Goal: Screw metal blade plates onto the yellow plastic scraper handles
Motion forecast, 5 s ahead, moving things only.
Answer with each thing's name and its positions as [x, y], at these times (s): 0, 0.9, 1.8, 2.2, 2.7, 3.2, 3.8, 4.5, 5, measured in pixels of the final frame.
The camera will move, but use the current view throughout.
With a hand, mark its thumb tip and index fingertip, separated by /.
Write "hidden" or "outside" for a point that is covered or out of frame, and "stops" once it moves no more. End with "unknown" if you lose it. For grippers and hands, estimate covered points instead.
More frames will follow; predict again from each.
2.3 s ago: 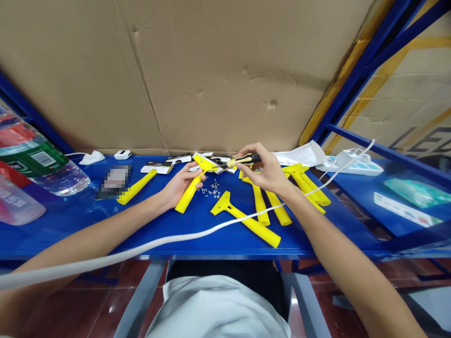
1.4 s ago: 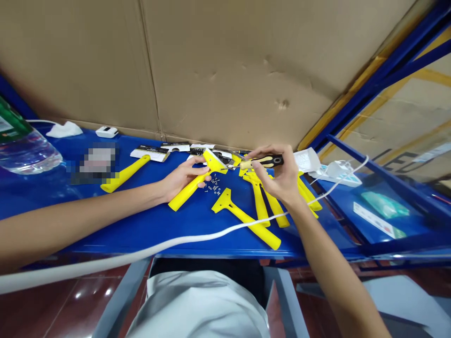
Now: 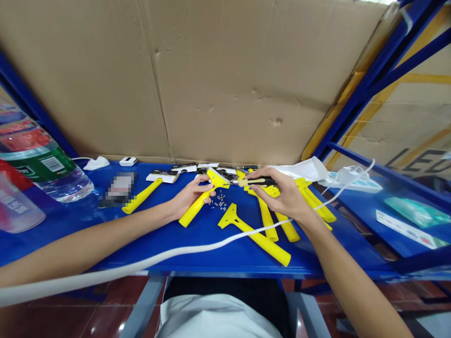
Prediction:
right hand: [251, 188]/[252, 179] [249, 185]/[253, 181] [249, 187]/[251, 183] [250, 190]/[252, 185] [251, 188]/[259, 185] [252, 190]/[260, 184] [250, 187]/[254, 185] [249, 188]/[254, 191] [248, 191]/[251, 188]

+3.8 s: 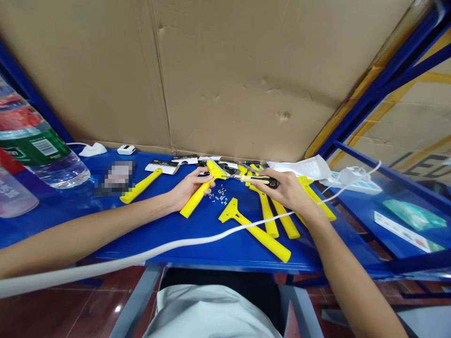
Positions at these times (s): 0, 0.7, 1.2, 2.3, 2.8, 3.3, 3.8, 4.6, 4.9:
black and yellow screwdriver: [255, 180] [255, 183] [255, 183] [261, 181] [259, 183] [258, 182] [247, 167] [244, 160] [244, 159]
right hand: [253, 182]/[257, 180] [252, 183]/[257, 186] [251, 186]/[253, 183] [257, 184]/[260, 179] [255, 184]/[257, 179] [255, 183]/[258, 179] [243, 171]/[249, 168] [240, 164]/[250, 155] [238, 168]/[246, 150]

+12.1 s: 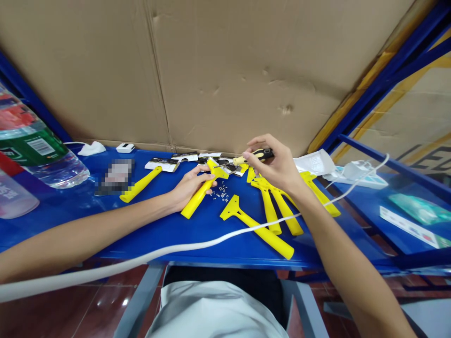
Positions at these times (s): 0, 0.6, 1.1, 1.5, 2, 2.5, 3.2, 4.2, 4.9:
black and yellow screwdriver: [249, 157] [246, 158] [247, 156] [246, 156] [246, 158] [244, 158] [246, 157] [241, 160] [239, 160]
right hand: [242, 157]/[248, 147] [243, 161]/[245, 151] [243, 161]/[247, 147] [242, 161]/[249, 147] [239, 164]/[248, 147] [238, 163]/[246, 147] [240, 162]/[248, 144] [235, 167]/[243, 155] [235, 168]/[241, 154]

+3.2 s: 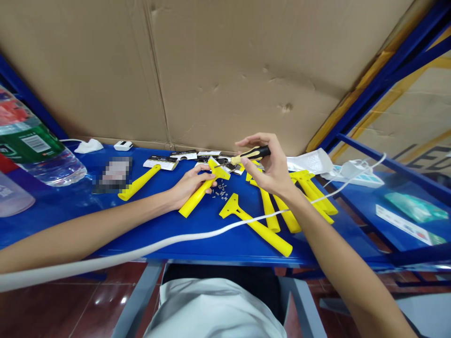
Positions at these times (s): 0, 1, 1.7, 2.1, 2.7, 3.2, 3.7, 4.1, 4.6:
right hand: [239, 161]/[247, 142] [234, 165]/[242, 154] [234, 167]/[240, 153] [235, 166]/[241, 150] [235, 166]/[243, 149] [234, 167]/[241, 150] [236, 165]/[244, 146] [233, 169]/[242, 154] [234, 165]/[248, 151]

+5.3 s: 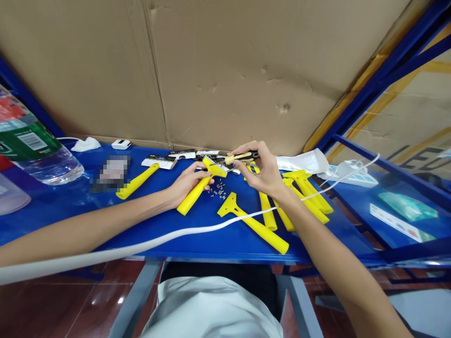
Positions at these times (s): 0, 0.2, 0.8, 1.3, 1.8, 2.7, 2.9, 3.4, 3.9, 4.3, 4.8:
yellow plastic scraper: [197, 189] [198, 189] [194, 181] [197, 183] [218, 169] [216, 166] [218, 164] [213, 168] [237, 136] [247, 124] [242, 134]
black and yellow screwdriver: [238, 157] [238, 159] [239, 164] [242, 162] [259, 147] [259, 149] [256, 150] [255, 151] [274, 146] stops
black and white blade sleeve: [182, 155] [182, 155] [182, 155] [182, 155] [182, 155] [182, 155] [182, 155] [182, 155] [184, 154] [192, 163] [200, 158]
left hand: [214, 174]/[207, 168] [213, 173]/[206, 168] [212, 167]/[202, 158] [216, 167]/[208, 160] [221, 179]/[216, 168] [216, 171]/[216, 169] [217, 170]/[215, 168] [210, 164]/[214, 175] [193, 162]/[190, 151] [199, 166]/[196, 162] [206, 172]/[199, 141]
right hand: [235, 164]/[240, 154] [232, 162]/[241, 156] [233, 169]/[235, 160] [227, 166]/[233, 171] [242, 144]/[247, 155] [242, 147]/[244, 151] [246, 143]/[241, 144] [244, 147]/[243, 154] [261, 134]/[265, 142] stops

